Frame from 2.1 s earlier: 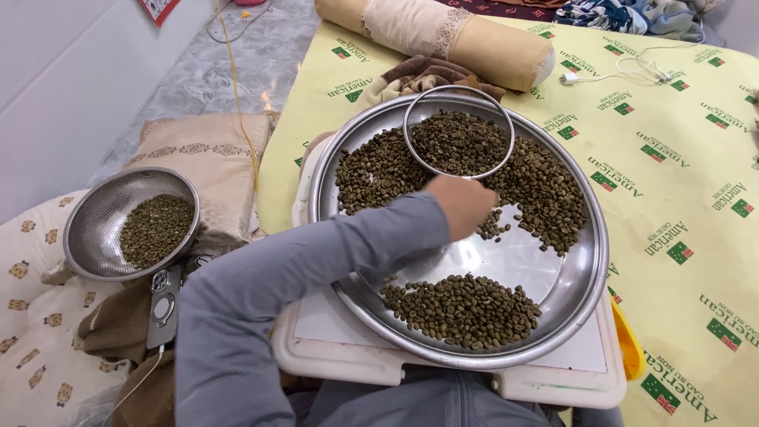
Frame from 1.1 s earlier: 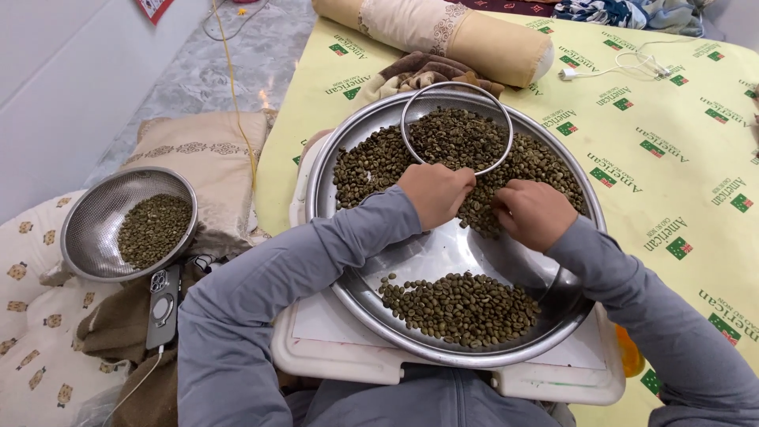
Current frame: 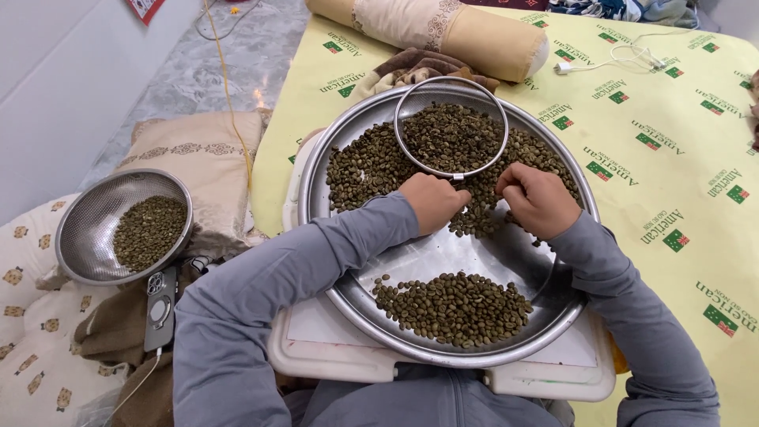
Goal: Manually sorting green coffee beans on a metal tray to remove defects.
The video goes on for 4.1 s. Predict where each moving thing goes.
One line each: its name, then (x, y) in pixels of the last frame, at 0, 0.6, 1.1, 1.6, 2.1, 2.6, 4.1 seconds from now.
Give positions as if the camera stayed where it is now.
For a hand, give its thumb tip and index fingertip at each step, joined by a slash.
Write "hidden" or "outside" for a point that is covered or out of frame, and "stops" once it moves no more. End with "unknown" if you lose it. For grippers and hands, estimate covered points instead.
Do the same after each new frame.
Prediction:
small batch of green coffee beans: (474, 219) (470, 220) (469, 220) (479, 224) (460, 219) (461, 221) (436, 213)
left hand: (451, 199)/(463, 192) (448, 181)/(451, 194) (457, 202)/(463, 207) (463, 217)/(466, 215) (450, 179)/(449, 195) (438, 200)/(436, 212) (413, 177)/(430, 175)
right hand: (514, 183)/(500, 189) (503, 218)/(499, 215) (484, 222)/(488, 218) (513, 191)/(505, 189) (482, 223)/(473, 217) (474, 230)/(476, 225) (455, 211)/(452, 205)

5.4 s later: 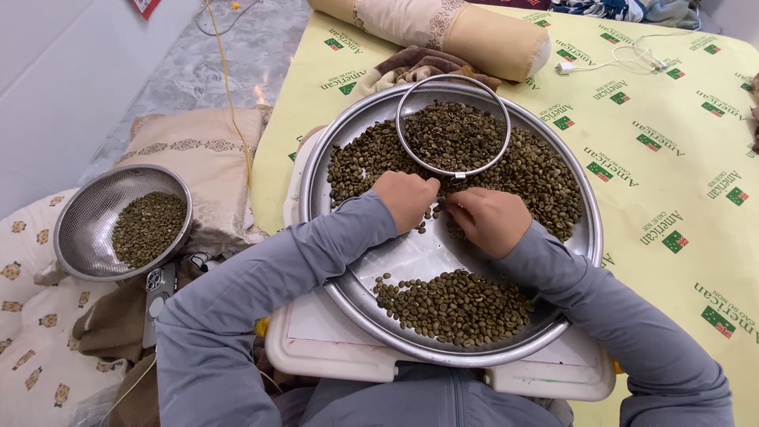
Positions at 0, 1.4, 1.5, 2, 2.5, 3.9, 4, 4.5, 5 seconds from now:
small batch of green coffee beans: (439, 211) (464, 220) (464, 221) (475, 222) (469, 224) (464, 229) stops
left hand: (422, 194)/(430, 183) (441, 197)/(456, 188) (443, 202)/(461, 191) (439, 201)/(454, 191) (441, 200)/(452, 192) (443, 206)/(454, 204) (441, 204)/(453, 201) (443, 209)/(456, 205) (445, 217)/(466, 209)
right hand: (453, 205)/(450, 198) (478, 206)/(473, 200) (476, 209)/(473, 201) (497, 185)/(489, 193) (481, 210)/(474, 203) (486, 228)/(479, 223) (484, 230)/(480, 224) (486, 216)/(482, 211) (484, 226)/(476, 213)

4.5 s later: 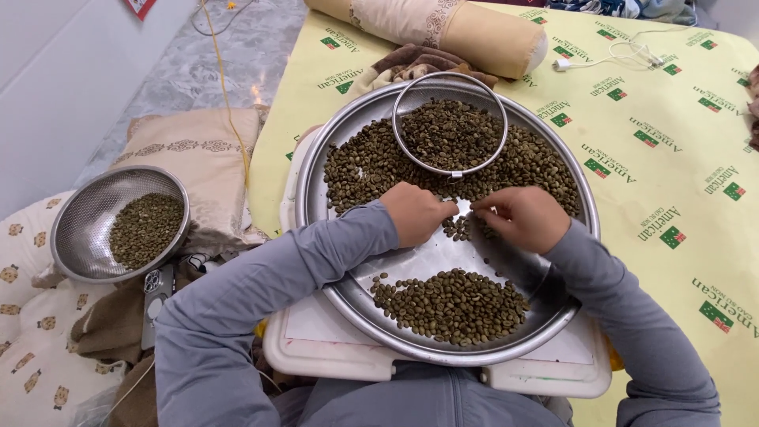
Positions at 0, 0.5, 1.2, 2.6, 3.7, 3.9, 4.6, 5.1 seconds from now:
small batch of green coffee beans: (463, 227) (462, 230) (459, 239) (484, 223) (484, 229) (493, 241) stops
left hand: (440, 208)/(454, 204) (443, 216)/(464, 208) (442, 232)/(452, 229) (474, 203)/(466, 201) (458, 214)/(469, 214) (469, 233)/(480, 233) (469, 230)/(466, 226) (468, 233)/(464, 227)
right hand: (484, 215)/(479, 210) (482, 225)/(473, 212) (470, 216)/(470, 208) (514, 211)/(502, 201) (508, 215)/(504, 211) (545, 195)/(537, 190) (374, 374)/(383, 367) (367, 383)/(376, 373)

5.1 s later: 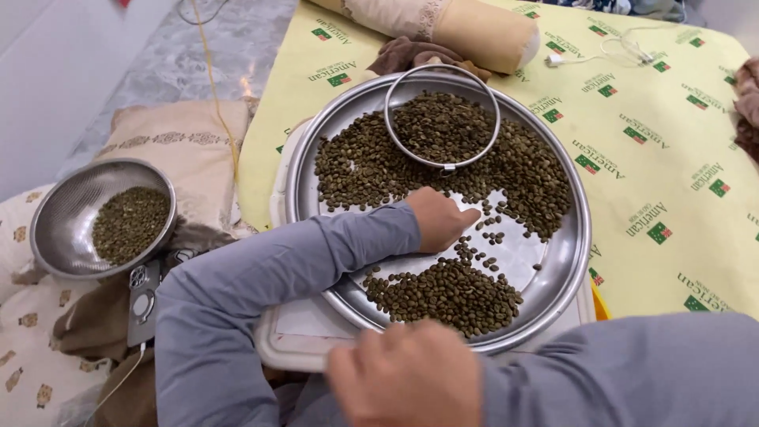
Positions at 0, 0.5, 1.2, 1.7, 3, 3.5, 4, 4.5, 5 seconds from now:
small batch of green coffee beans: (484, 237) (482, 238) (476, 248) (488, 255) (483, 265) (462, 268) stops
left hand: (461, 223)/(457, 217) (462, 226)/(480, 216) (460, 218)/(474, 212) (472, 231)/(496, 230) (443, 245)/(470, 247) (378, 188)/(394, 173) (410, 185)/(425, 177) (414, 189)/(424, 189) (412, 182)/(423, 183)
right hand: (357, 369)/(366, 360) (542, 173)/(535, 167) (520, 224)/(505, 220) (539, 219)/(539, 210) (514, 228)/(531, 232) (480, 202)/(479, 193) (456, 192)/(448, 180) (452, 197)/(440, 189) (456, 208)/(447, 198)

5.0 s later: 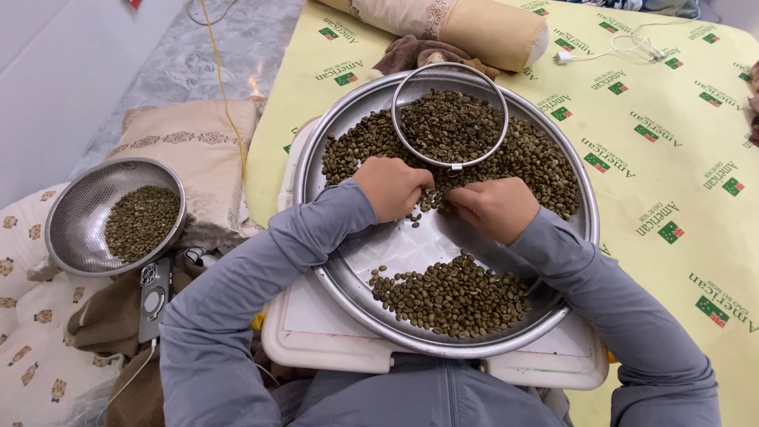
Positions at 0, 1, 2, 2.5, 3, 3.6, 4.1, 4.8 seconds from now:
left hand: (417, 182)/(428, 182) (414, 203)/(416, 199) (423, 170)/(426, 188) (441, 178)/(444, 187) (431, 183)/(441, 178) (427, 182)/(433, 170) (441, 172)/(439, 169) (456, 101)/(463, 99)
right hand: (461, 208)/(452, 198) (466, 197)/(458, 188) (459, 203)/(457, 194) (483, 173)/(479, 172) (499, 164)/(486, 166) (453, 189)/(453, 183) (451, 194)/(449, 187) (470, 83)/(460, 62)

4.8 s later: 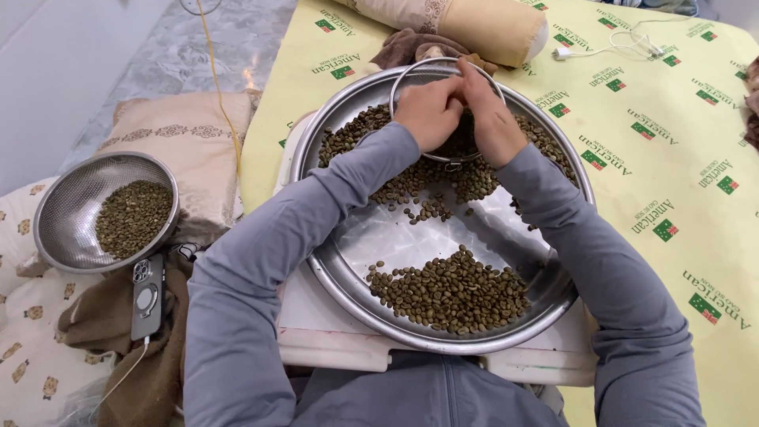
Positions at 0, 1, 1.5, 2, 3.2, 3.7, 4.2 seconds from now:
left hand: (453, 102)/(460, 99) (464, 167)/(460, 165) (469, 185)/(448, 192) (474, 182)/(455, 191) (439, 142)/(433, 148) (427, 173)/(425, 177) (406, 201)/(409, 202)
right hand: (468, 84)/(458, 62) (472, 189)/(474, 185) (473, 199)/(472, 193) (464, 202)/(475, 192) (466, 193)/(472, 190) (463, 203)/(459, 195) (446, 201)/(434, 196)

